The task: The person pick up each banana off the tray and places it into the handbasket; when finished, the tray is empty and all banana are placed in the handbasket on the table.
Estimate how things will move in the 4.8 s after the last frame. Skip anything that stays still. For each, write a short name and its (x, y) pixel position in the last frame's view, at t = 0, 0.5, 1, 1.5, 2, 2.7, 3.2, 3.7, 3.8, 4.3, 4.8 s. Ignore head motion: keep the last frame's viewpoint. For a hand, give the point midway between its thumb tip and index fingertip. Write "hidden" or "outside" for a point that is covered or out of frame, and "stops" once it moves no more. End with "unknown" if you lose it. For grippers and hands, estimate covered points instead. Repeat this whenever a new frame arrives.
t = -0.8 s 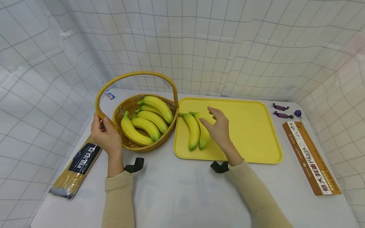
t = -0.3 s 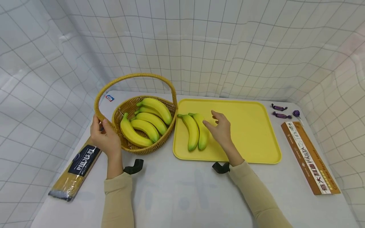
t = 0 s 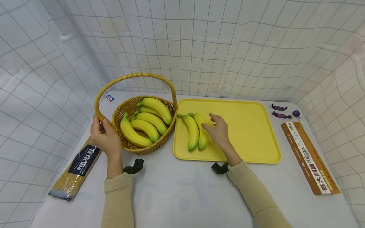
yellow banana: (202, 130) (202, 130) (203, 129) (209, 123) (175, 116) (151, 108) (150, 115) (155, 116) stops
right hand: (200, 119) (198, 123) (198, 124) (202, 120) (169, 114) (144, 108) (144, 113) (147, 118) (151, 118) (182, 117) (188, 119)

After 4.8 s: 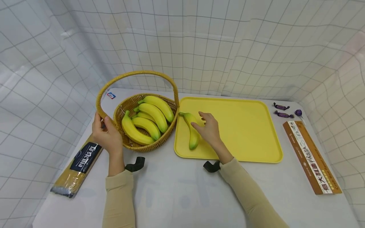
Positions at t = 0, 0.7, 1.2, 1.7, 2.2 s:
yellow banana: (193, 129) (193, 129) (194, 128) (196, 123) (164, 118)
right hand: (190, 118) (188, 123) (190, 123) (192, 119) (165, 112)

